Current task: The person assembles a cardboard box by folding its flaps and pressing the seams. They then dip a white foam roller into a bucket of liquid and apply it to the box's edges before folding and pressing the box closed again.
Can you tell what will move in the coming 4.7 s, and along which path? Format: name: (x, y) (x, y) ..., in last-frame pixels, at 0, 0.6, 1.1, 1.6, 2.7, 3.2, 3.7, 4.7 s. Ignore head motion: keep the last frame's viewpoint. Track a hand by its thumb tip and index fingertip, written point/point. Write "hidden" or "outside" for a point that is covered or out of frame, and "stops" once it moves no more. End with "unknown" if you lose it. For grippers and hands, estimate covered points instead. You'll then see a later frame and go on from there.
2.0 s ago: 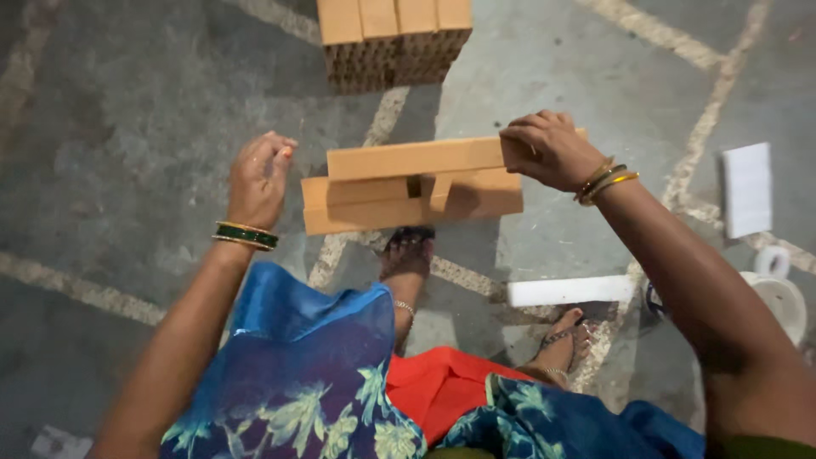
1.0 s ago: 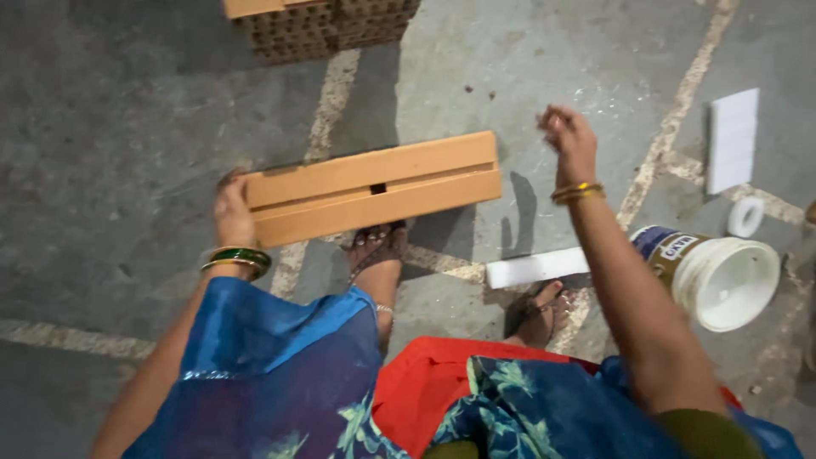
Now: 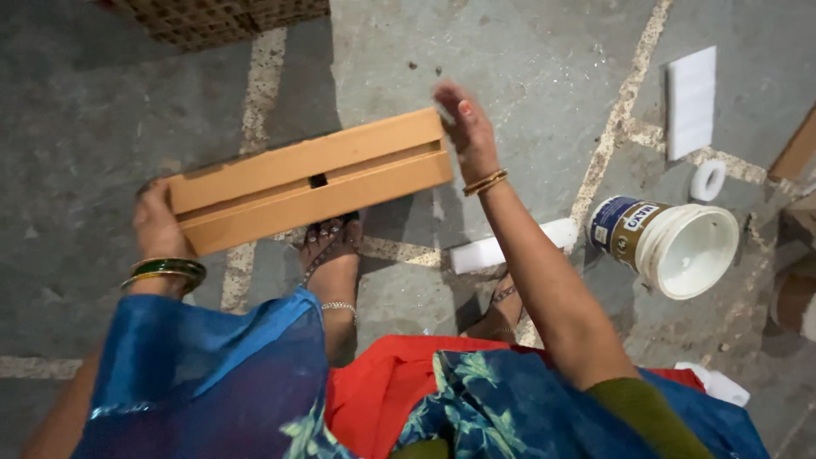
long brown cardboard strip: (309, 158) (436, 169) (472, 162) (475, 168) (480, 161) (468, 167) (471, 164) (472, 161)
long brown cardboard box: (314, 181) (435, 189) (471, 179) (471, 185) (475, 179) (464, 185) (467, 182) (468, 178)
left hand: (158, 190)/(171, 186) (318, 136)/(286, 131) (373, 227)/(388, 122) (442, 214)/(440, 134) (360, 121)/(363, 127) (402, 218)/(418, 136) (396, 202)/(419, 141) (392, 205)/(416, 136)
right hand: (464, 110)/(448, 93) (583, 170)/(572, 169) (537, 226)/(564, 149) (537, 215)/(559, 151) (598, 165)/(580, 162) (534, 213)/(545, 147) (541, 205)/(553, 154) (457, 225)/(505, 163)

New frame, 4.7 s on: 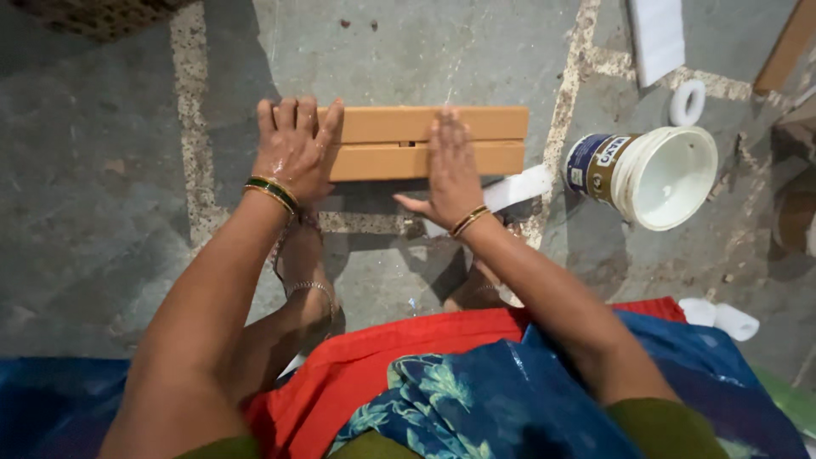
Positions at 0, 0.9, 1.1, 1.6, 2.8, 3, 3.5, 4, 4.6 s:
long brown cardboard strip: (405, 124) (401, 119) (404, 127) (417, 128) (412, 122) (413, 119) (419, 126) (417, 124) (425, 129)
long brown cardboard box: (405, 144) (402, 140) (404, 146) (415, 148) (414, 141) (416, 137) (420, 145) (419, 142) (423, 148)
left hand: (327, 185)/(334, 106) (331, 183)/(331, 101) (333, 184)/(335, 109) (336, 190)/(340, 112) (261, 99)/(295, 103) (275, 95)/(291, 103) (317, 127)/(306, 99) (215, 107)/(223, 99) (352, 187)/(353, 100)
right hand: (401, 198)/(440, 122) (508, 175)/(528, 94) (516, 178)/(536, 92) (490, 171)/(520, 105) (481, 165)/(506, 102) (484, 166)/(506, 105) (484, 170)/(507, 110) stops

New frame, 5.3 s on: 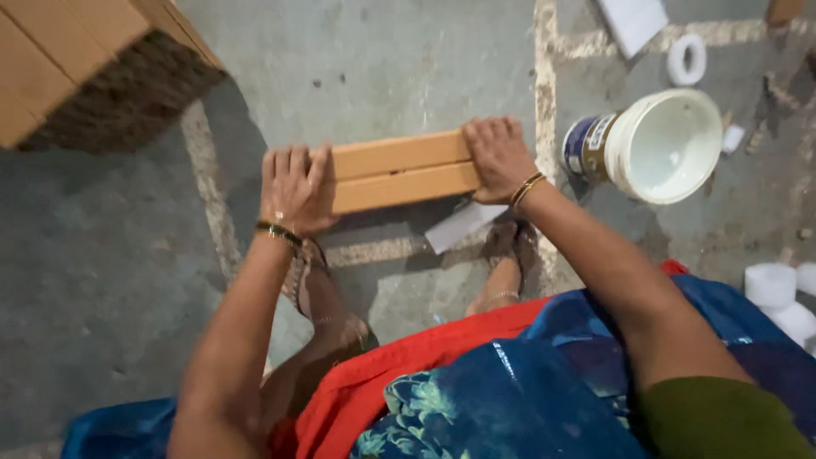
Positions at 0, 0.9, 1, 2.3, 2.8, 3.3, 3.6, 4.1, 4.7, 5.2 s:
long brown cardboard strip: (395, 154) (397, 145) (395, 143) (396, 139) (390, 135) (397, 139) (393, 142) stops
long brown cardboard box: (395, 172) (400, 164) (397, 160) (399, 157) (392, 153) (398, 158) stops
left hand: (331, 209)/(325, 139) (337, 204)/(324, 125) (339, 201)/(324, 125) (337, 196)/(320, 120) (330, 198)/(314, 121) (334, 200)/(317, 123) stops
right hand: (474, 187)/(467, 120) (460, 188)/(468, 120) (462, 187)/(470, 122) (456, 183)/(464, 118) (457, 179)/(460, 113) (461, 187)/(462, 117) stops

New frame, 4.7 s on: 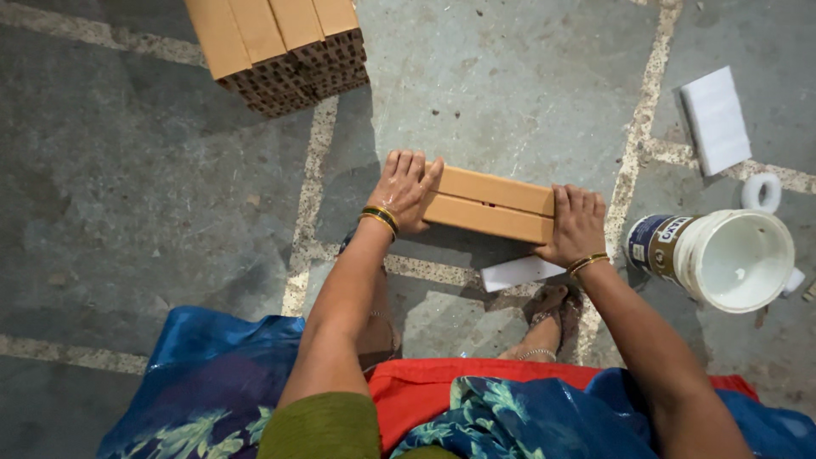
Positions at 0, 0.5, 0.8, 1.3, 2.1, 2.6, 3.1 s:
left hand: (423, 226)/(438, 156) (423, 227)/(437, 157) (423, 227)/(437, 157) (422, 226)/(437, 156) (426, 225)/(439, 157) (431, 232)/(441, 155) (471, 196)/(478, 159)
right hand: (534, 248)/(557, 185) (534, 249)/(558, 186) (535, 249)/(558, 186) (534, 248)/(557, 186) (536, 251)/(561, 189) (514, 250)/(540, 185) (480, 227)/(489, 161)

